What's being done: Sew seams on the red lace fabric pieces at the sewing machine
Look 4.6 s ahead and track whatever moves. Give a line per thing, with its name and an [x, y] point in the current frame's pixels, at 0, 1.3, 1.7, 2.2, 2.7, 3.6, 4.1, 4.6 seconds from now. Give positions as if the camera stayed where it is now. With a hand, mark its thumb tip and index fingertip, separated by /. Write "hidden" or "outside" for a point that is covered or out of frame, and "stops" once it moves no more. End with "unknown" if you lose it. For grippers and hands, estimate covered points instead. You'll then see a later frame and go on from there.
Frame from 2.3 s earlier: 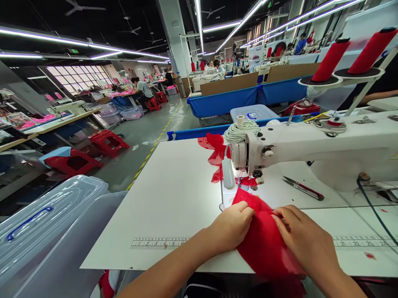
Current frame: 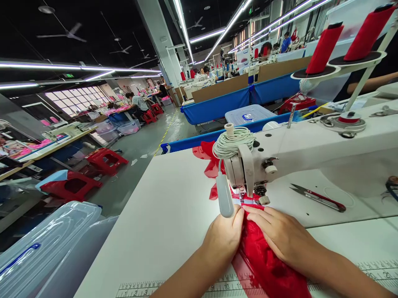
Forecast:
red lace fabric piece: [261, 252] [266, 254] [267, 257] [266, 257] [267, 255] [271, 255] [269, 252] [271, 256]
left hand: [235, 220]/[242, 217] [234, 212]/[242, 211] [233, 213]/[243, 211] [234, 212]/[242, 209] [248, 233]/[241, 239] [269, 273]/[251, 218] [265, 254]/[246, 211] [267, 259]/[247, 241]
right hand: [268, 229]/[244, 216] [269, 221]/[252, 220] [269, 220]/[252, 218] [270, 219]/[252, 217] [270, 225]/[248, 219] [269, 219]/[254, 219] [262, 216]/[253, 214] [263, 224]/[257, 230]

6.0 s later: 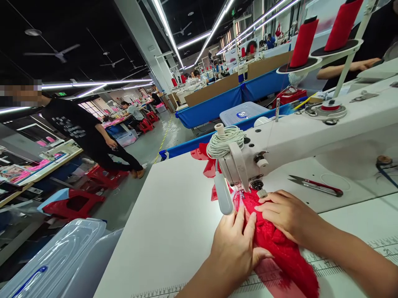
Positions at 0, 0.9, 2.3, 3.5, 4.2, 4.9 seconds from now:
red lace fabric piece: [275, 247] [272, 244] [270, 242] [265, 238] [254, 231] [256, 224]
left hand: [276, 256]/[253, 213] [269, 247]/[251, 207] [275, 258]/[253, 215] [238, 201]/[234, 204] [232, 227]/[237, 237] [238, 219]/[247, 217]
right hand: [273, 216]/[261, 221] [270, 211]/[254, 213] [271, 213]/[262, 222] [281, 214]/[253, 214] [283, 236]/[263, 231] [261, 213]/[263, 222]

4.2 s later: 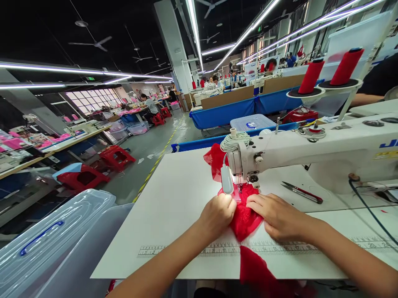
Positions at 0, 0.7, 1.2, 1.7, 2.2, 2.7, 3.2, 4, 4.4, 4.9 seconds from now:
red lace fabric piece: [244, 214] [247, 210] [249, 194] [251, 192] [253, 191] [253, 209] [252, 213] stops
left hand: [228, 208]/[230, 216] [233, 205]/[240, 204] [242, 196]/[230, 196] [242, 195]/[232, 196] [248, 199]/[238, 200] [233, 201]/[237, 206] [241, 201]/[239, 209] [236, 206]/[242, 200] stops
right hand: [266, 221]/[252, 215] [252, 201]/[253, 209] [256, 188]/[256, 194] [266, 193]/[258, 185] [270, 192]/[259, 186] [260, 202]/[252, 200] [258, 200]/[261, 210] [261, 201]/[261, 209] [262, 200]/[261, 207] [266, 207]/[253, 206]

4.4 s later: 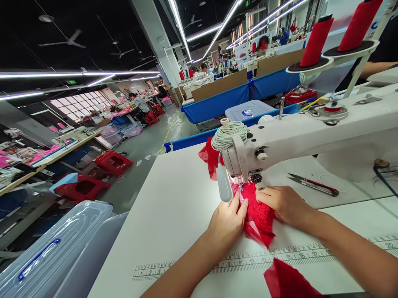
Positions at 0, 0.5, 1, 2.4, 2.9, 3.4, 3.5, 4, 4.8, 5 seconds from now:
red lace fabric piece: [257, 214] [258, 216] [258, 217] [250, 206] [250, 200] [252, 193] [253, 195] [256, 210] stops
red sheer fabric piece: [287, 281] [287, 281] [287, 281] [287, 281] [291, 268] [292, 276] stops
left hand: [237, 209]/[244, 200] [237, 208]/[244, 201] [238, 210]/[245, 201] [240, 202]/[240, 208] [246, 209]/[241, 206] [244, 194]/[237, 204] [246, 200]/[240, 206] [238, 207]/[244, 211] [273, 246]/[251, 209] [272, 250]/[251, 208]
right hand: [268, 200]/[267, 209] [273, 207]/[258, 207] [267, 205]/[266, 211] [260, 202]/[263, 210] [258, 193]/[260, 199] [277, 197]/[259, 187] [277, 196]/[259, 188] [268, 204]/[251, 203] [263, 202]/[267, 212] [263, 203]/[267, 213]

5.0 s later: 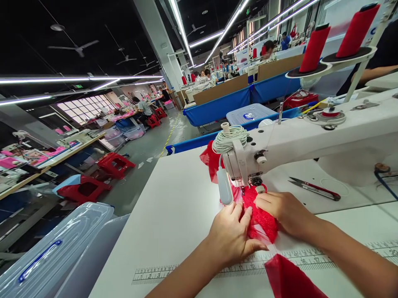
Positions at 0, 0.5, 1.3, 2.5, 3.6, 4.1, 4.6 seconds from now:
red lace fabric piece: [259, 216] [257, 214] [256, 212] [251, 211] [251, 207] [248, 201] [252, 205]
red sheer fabric piece: [290, 280] [290, 280] [290, 280] [290, 280] [290, 280] [296, 282] [287, 271]
left hand: [272, 254]/[251, 211] [267, 244]/[248, 205] [265, 243]/[246, 204] [230, 196]/[229, 196] [240, 226]/[245, 230] [240, 209]/[247, 210] [242, 213]/[246, 221]
right hand: [263, 206]/[267, 217] [261, 203]/[265, 213] [262, 200]/[261, 207] [276, 211]/[250, 203] [275, 216]/[268, 226] [256, 204]/[267, 218] [278, 215]/[263, 218]

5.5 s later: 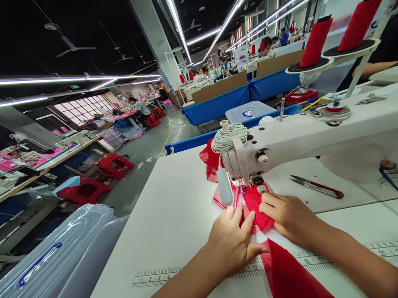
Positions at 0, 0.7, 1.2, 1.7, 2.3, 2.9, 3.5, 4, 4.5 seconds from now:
red lace fabric piece: [254, 206] [253, 205] [253, 205] [252, 204] [249, 199] [248, 198] [248, 197] [247, 195] [246, 194]
red sheer fabric piece: [291, 274] [291, 274] [291, 274] [291, 274] [291, 274] [291, 274] [291, 274] [288, 265] [285, 263]
left hand: [272, 256]/[252, 213] [267, 245]/[250, 207] [270, 249]/[249, 210] [271, 254]/[250, 208] [277, 260]/[251, 211] [271, 245]/[250, 206] [274, 254]/[250, 205] [277, 254]/[251, 206] [276, 250]/[251, 202]
right hand: [284, 216]/[272, 220] [280, 211]/[268, 214] [279, 209]/[264, 212] [278, 206]/[266, 210] [260, 206]/[259, 209] [259, 205]/[257, 207] [260, 201]/[260, 206] [267, 210]/[254, 212] [265, 205]/[255, 209]

